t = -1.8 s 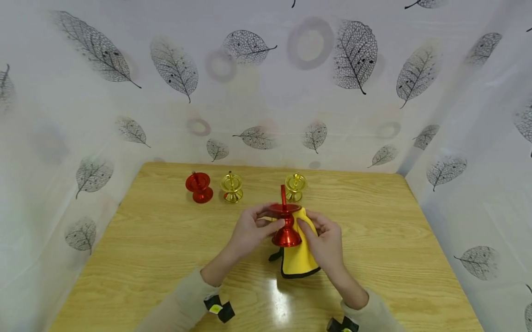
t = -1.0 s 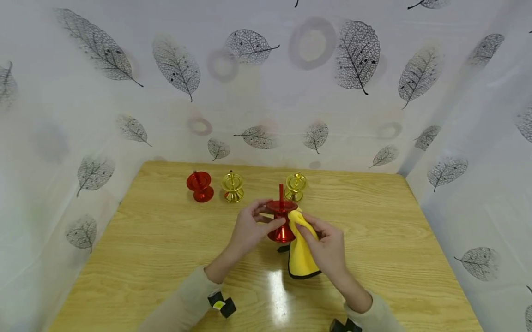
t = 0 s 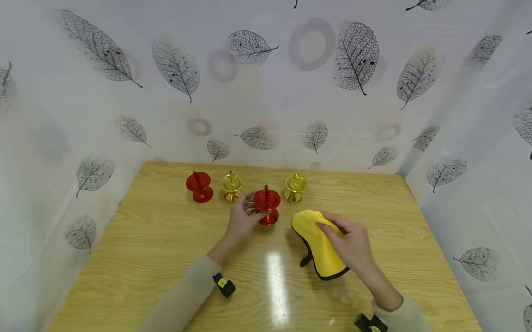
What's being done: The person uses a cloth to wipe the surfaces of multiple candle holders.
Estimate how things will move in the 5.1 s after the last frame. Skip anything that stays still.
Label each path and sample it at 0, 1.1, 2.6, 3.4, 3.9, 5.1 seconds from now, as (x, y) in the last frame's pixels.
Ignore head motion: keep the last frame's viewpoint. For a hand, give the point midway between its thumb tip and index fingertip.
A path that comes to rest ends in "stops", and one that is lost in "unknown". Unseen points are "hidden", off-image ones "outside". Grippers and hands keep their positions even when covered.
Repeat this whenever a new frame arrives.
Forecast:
red candle holder: (267, 206) (265, 190) stops
gold candle holder: (294, 187) (294, 187) (294, 187) (296, 186) (297, 187) (287, 207)
yellow cloth with black trim: (321, 243) (334, 246) (335, 250) (336, 250) (338, 249) (341, 241)
left hand: (264, 201) (260, 189) (291, 191) (296, 184) (298, 186) (292, 206)
right hand: (319, 221) (335, 224) (337, 227) (338, 226) (342, 226) (348, 218)

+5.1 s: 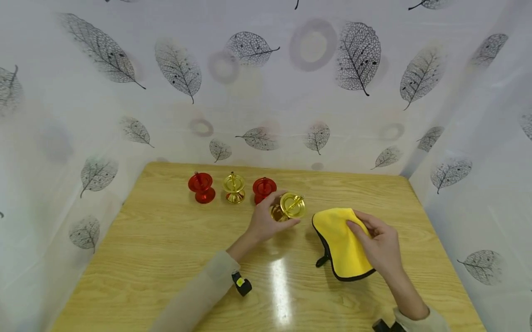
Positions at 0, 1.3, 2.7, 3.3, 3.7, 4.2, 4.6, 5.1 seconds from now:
gold candle holder: (288, 207) (293, 229) stops
yellow cloth with black trim: (343, 243) (328, 251) (328, 253) (319, 239) (318, 260) (315, 231) (320, 252) (316, 236)
left hand: (294, 207) (298, 231) stops
right hand: (350, 219) (316, 223) (307, 231) (301, 231) (301, 226) (300, 232) (304, 222) (300, 232)

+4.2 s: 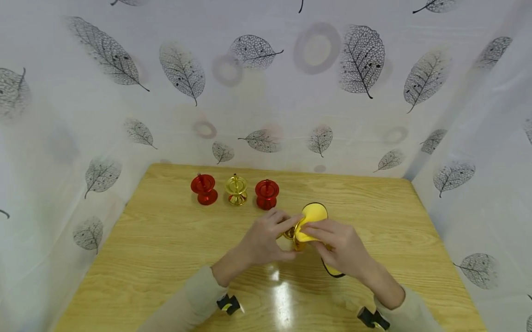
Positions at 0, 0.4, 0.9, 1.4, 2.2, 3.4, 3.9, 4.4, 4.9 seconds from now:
yellow cloth with black trim: (319, 234) (323, 256) (320, 239) (328, 257) (322, 254) (321, 268) (322, 262) (329, 261) (328, 263)
right hand: (304, 235) (308, 225) (304, 235) (313, 222) (314, 229) (301, 244) (308, 244) (319, 228) (302, 240)

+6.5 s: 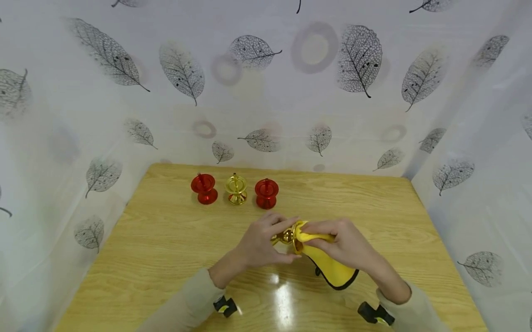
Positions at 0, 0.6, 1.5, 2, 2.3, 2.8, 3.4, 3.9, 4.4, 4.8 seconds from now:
gold candle holder: (293, 236) (289, 236) (288, 232) (288, 232) (288, 233) (286, 231) (284, 221) (287, 215) (293, 221) (293, 216)
yellow cloth with black trim: (331, 261) (331, 258) (310, 235) (309, 236) (306, 232) (330, 247) (315, 248) (304, 245) stops
left hand: (299, 239) (295, 238) (294, 235) (294, 235) (295, 235) (293, 233) (291, 217) (292, 208) (293, 213) (291, 214)
right hand: (303, 240) (313, 238) (309, 237) (307, 236) (305, 233) (319, 225) (321, 215) (312, 216) (318, 217) (318, 220)

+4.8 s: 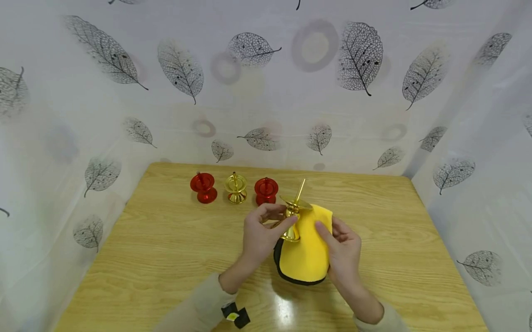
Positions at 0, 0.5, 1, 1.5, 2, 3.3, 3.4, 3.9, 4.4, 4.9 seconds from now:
gold candle holder: (293, 215) (295, 216) (297, 218) (293, 217) (295, 218) (288, 219) (288, 220) (297, 235) (300, 239) (293, 240)
yellow cloth with black trim: (307, 247) (307, 247) (312, 245) (312, 250) (312, 250) (332, 241) (332, 242) (340, 223) (313, 225) (304, 222)
left hand: (291, 214) (296, 219) (300, 220) (298, 217) (297, 220) (290, 221) (289, 222) (296, 238) (297, 243) (294, 244)
right hand: (317, 219) (317, 223) (316, 222) (314, 227) (316, 227) (339, 224) (340, 224) (341, 210) (319, 223) (308, 241)

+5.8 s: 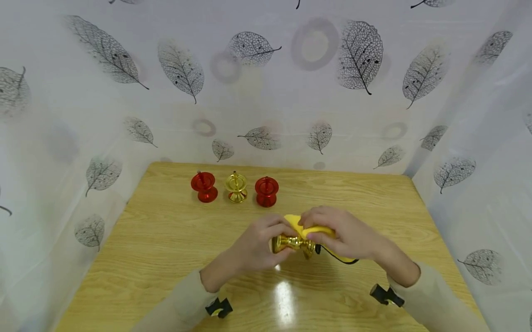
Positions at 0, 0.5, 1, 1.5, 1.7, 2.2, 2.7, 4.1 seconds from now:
gold candle holder: (296, 243) (291, 237) (294, 243) (291, 239) (293, 241) (294, 242) (295, 242) (289, 212)
yellow cloth with black trim: (315, 231) (301, 222) (325, 240) (305, 227) (321, 236) (313, 229) (316, 230) (325, 237)
left hand: (295, 245) (290, 239) (292, 245) (289, 241) (290, 242) (292, 242) (292, 242) (288, 214)
right hand: (304, 236) (302, 245) (300, 232) (300, 237) (300, 229) (302, 232) (303, 232) (324, 216)

